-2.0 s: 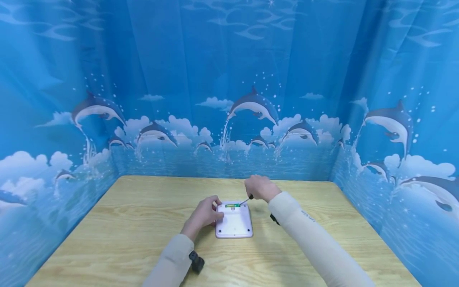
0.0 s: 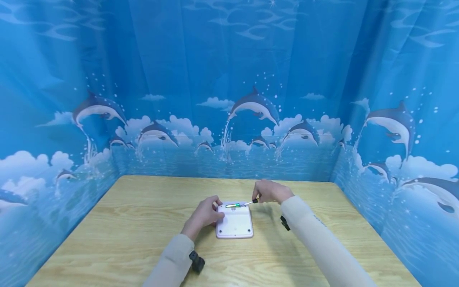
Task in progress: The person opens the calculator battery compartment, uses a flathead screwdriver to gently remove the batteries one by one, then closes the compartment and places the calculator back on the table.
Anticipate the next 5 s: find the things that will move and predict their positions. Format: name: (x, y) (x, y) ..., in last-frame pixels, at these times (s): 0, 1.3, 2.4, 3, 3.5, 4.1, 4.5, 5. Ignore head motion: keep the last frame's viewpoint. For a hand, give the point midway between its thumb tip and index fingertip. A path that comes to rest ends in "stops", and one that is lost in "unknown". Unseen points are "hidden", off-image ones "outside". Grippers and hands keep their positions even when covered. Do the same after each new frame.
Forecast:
yellow-handled flathead screwdriver: (255, 201) (271, 199) (295, 206) (305, 210) (309, 209) (313, 212) stops
right hand: (255, 202) (271, 202) (296, 208) (306, 212) (312, 211) (316, 213) stops

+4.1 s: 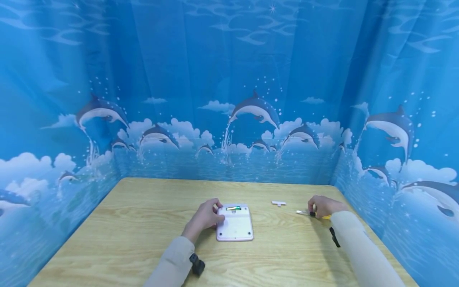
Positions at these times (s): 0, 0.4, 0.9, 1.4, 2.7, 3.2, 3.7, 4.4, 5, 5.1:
right hand: (316, 216) (317, 217) (315, 218) (316, 218) (317, 218) (317, 218) (316, 219) (299, 206) (278, 204) (277, 204)

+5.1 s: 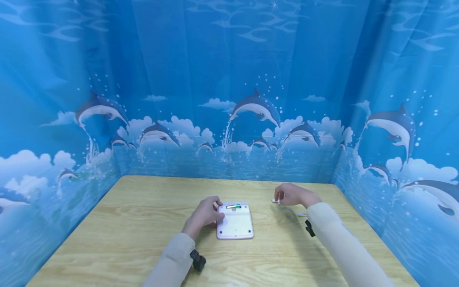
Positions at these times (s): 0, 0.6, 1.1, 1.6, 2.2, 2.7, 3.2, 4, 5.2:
right hand: (277, 203) (270, 205) (259, 206) (249, 206) (239, 206) (234, 205) (229, 208) stops

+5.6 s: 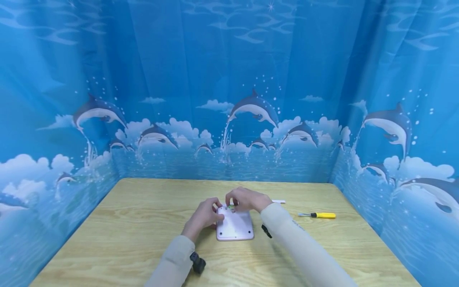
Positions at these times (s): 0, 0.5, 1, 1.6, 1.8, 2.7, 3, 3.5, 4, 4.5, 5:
green battery: (232, 207) (237, 210) (242, 213) (249, 214) (252, 214) (261, 214) (264, 214) (268, 214) (270, 214) (272, 213) (273, 215)
right hand: (231, 209) (237, 212) (243, 215) (250, 215) (251, 215) (260, 215) (263, 216) (266, 215) (268, 215) (271, 215) (273, 215)

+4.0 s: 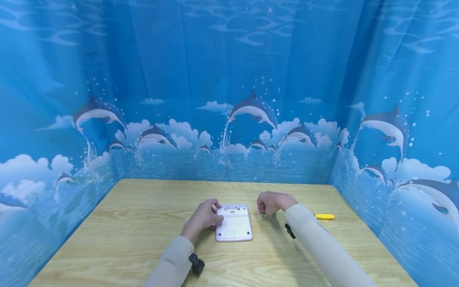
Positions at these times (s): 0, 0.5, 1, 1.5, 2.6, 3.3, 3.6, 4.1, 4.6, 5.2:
green battery: (269, 214) (271, 214) (272, 216) (275, 217) (279, 216) (283, 214) stops
right hand: (267, 216) (270, 216) (272, 216) (275, 217) (279, 216) (282, 214) stops

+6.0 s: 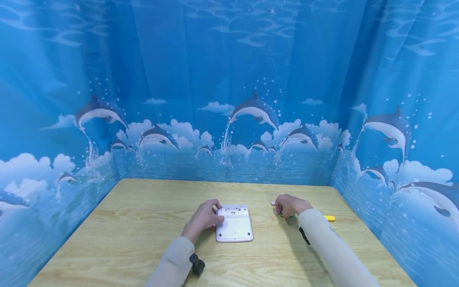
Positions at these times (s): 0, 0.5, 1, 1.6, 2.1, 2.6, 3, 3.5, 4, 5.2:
right hand: (284, 215) (284, 216) (284, 216) (282, 212) (273, 204) (270, 204) (272, 206) (271, 207) (272, 207) (265, 207)

